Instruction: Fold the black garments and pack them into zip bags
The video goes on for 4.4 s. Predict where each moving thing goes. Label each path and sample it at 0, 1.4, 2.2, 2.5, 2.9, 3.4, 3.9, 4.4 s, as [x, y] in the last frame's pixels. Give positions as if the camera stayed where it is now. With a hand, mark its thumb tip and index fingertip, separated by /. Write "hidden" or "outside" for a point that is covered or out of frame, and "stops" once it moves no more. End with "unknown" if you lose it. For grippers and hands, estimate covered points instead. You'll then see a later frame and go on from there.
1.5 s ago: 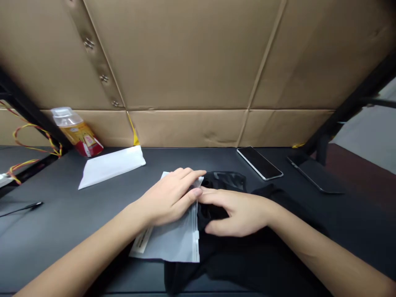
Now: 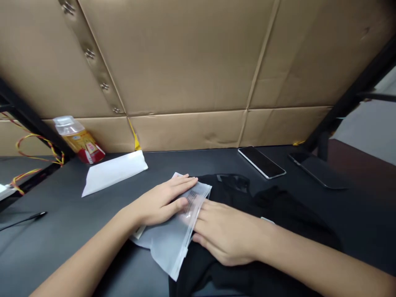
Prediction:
frosted zip bag with label: [172, 227] [207, 198] [218, 174] [224, 180] [220, 180] [218, 182] [214, 186] [218, 183]
small folded black garment: hidden [217, 205] [226, 176] hidden hidden hidden hidden hidden
left hand: [188, 203]/[198, 182] [195, 249]/[219, 189] [203, 183]/[206, 185] [220, 198]/[221, 196] [204, 186]/[218, 191] [202, 179]/[216, 167] [213, 191]/[221, 191] [198, 178]/[211, 179]
right hand: [192, 242]/[178, 225] [227, 203]/[220, 187] [226, 185]/[221, 169] [223, 197]/[220, 195] [233, 185]/[233, 187] [235, 184]/[229, 184] [225, 197]/[225, 198] [235, 181]/[238, 186]

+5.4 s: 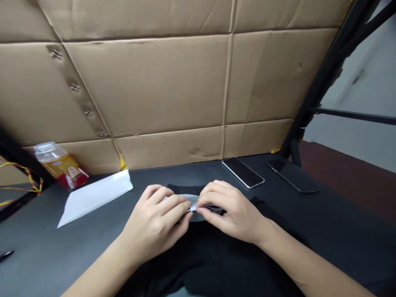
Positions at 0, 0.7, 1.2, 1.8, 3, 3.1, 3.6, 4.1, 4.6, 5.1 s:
frosted zip bag with label: [192, 206] [195, 211] [200, 212] [193, 208] [189, 207] [189, 207] [191, 210] [192, 210] [193, 211] [185, 209]
left hand: [188, 208]/[194, 206] [190, 210]/[194, 206] [195, 219]/[198, 213] [185, 206]/[189, 207] [185, 214]/[191, 211] [185, 214]/[191, 212] [187, 208]/[192, 205] [185, 205]/[186, 201] [184, 206]/[184, 203] [175, 202]/[164, 199]
right hand: [199, 208]/[200, 209] [216, 211]/[208, 213] [214, 214]/[199, 209] [204, 203]/[200, 204] [199, 211]/[196, 214] [197, 213]/[195, 216] [201, 208]/[198, 209] [205, 203]/[207, 203] [207, 202]/[207, 204] [210, 197]/[212, 199]

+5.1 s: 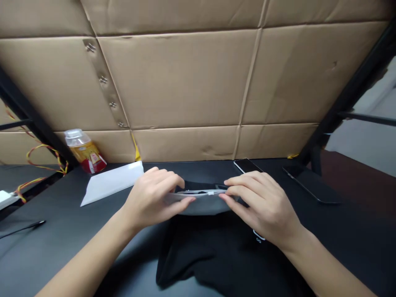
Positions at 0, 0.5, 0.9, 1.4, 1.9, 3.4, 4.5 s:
frosted zip bag with label: [201, 202] [204, 202] [203, 201] [203, 201] [204, 206] [204, 204] [175, 160]
left hand: [191, 194]/[181, 190] [194, 197]/[182, 200] [194, 195]/[181, 199] [193, 195]/[182, 200] [198, 205]/[188, 206] [201, 211]/[200, 207] [165, 168]/[176, 163]
right hand: [227, 194]/[229, 196] [224, 193]/[231, 193] [225, 194]/[228, 195] [226, 191]/[233, 192] [222, 210]/[228, 206] [214, 212]/[210, 209] [232, 183]/[225, 175]

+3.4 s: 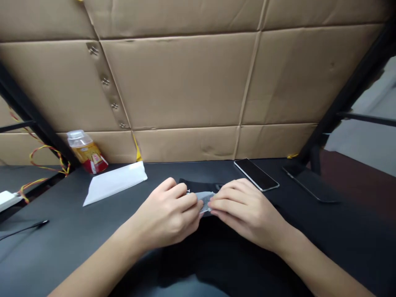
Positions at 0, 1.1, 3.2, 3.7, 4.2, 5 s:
frosted zip bag with label: [204, 203] [176, 161] [175, 168] stops
black garment with white logo: [224, 247] [224, 247] [231, 243] [253, 253] [260, 240] [220, 233]
left hand: [202, 209]/[201, 206] [166, 168]/[177, 163] [175, 287]/[192, 264] [212, 222]/[225, 213] [220, 229]/[230, 222] [207, 198]/[208, 202]
right hand: [215, 210]/[210, 207] [232, 182]/[225, 175] unknown

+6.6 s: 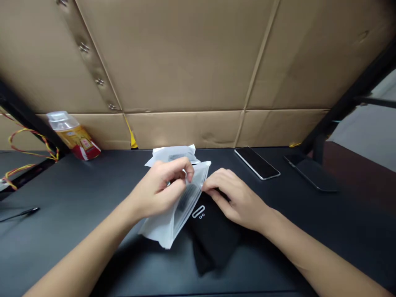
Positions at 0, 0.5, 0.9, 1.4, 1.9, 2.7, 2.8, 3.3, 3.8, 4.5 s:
frosted zip bag: [173, 206] [187, 195] [168, 197] [174, 221] [180, 222] [197, 185] [194, 184] [176, 213] [176, 218] [178, 200]
black garment with white logo: [213, 229] [213, 229] [211, 223] [251, 267] [222, 243] [217, 206] [217, 202] [219, 209] [213, 212] [206, 211]
left hand: [184, 183]/[190, 188] [184, 173]/[171, 187] [179, 174]/[164, 185] [202, 210]/[186, 210] [208, 214]/[196, 221] [194, 225]/[197, 217] [198, 221]/[192, 215] [223, 246]/[211, 225] [200, 201]/[198, 176] [198, 212]/[204, 177]
right hand: [208, 192]/[201, 194] [220, 183]/[217, 187] [216, 204]/[209, 187] outside/[255, 262] [241, 264]/[202, 231] [213, 213]/[207, 204] [215, 210]/[207, 199] [205, 223]/[204, 219] [199, 226]/[184, 196] [200, 229]/[184, 200]

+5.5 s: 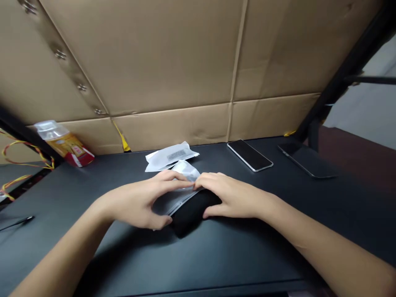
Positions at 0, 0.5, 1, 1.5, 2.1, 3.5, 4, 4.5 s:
frosted zip bag: [176, 191] [180, 173] [188, 165] [195, 166] [190, 166] [185, 172] [180, 182] [183, 179]
black garment with white logo: [193, 211] [193, 192] [198, 185] [199, 180] [195, 179] [193, 191] hidden hidden
left hand: [171, 224]/[196, 185] [176, 195]/[189, 185] [182, 182]/[195, 170] [183, 174]/[194, 166] [174, 175]/[184, 170] [190, 179]/[187, 180] [198, 188]/[202, 188] [178, 169]/[180, 173]
right hand: [204, 218]/[193, 194] [199, 194]/[191, 184] [211, 175]/[208, 175] [218, 168]/[212, 167] [216, 178]/[210, 172] [208, 183]/[208, 187] [204, 189]/[209, 197] [211, 175]/[218, 182]

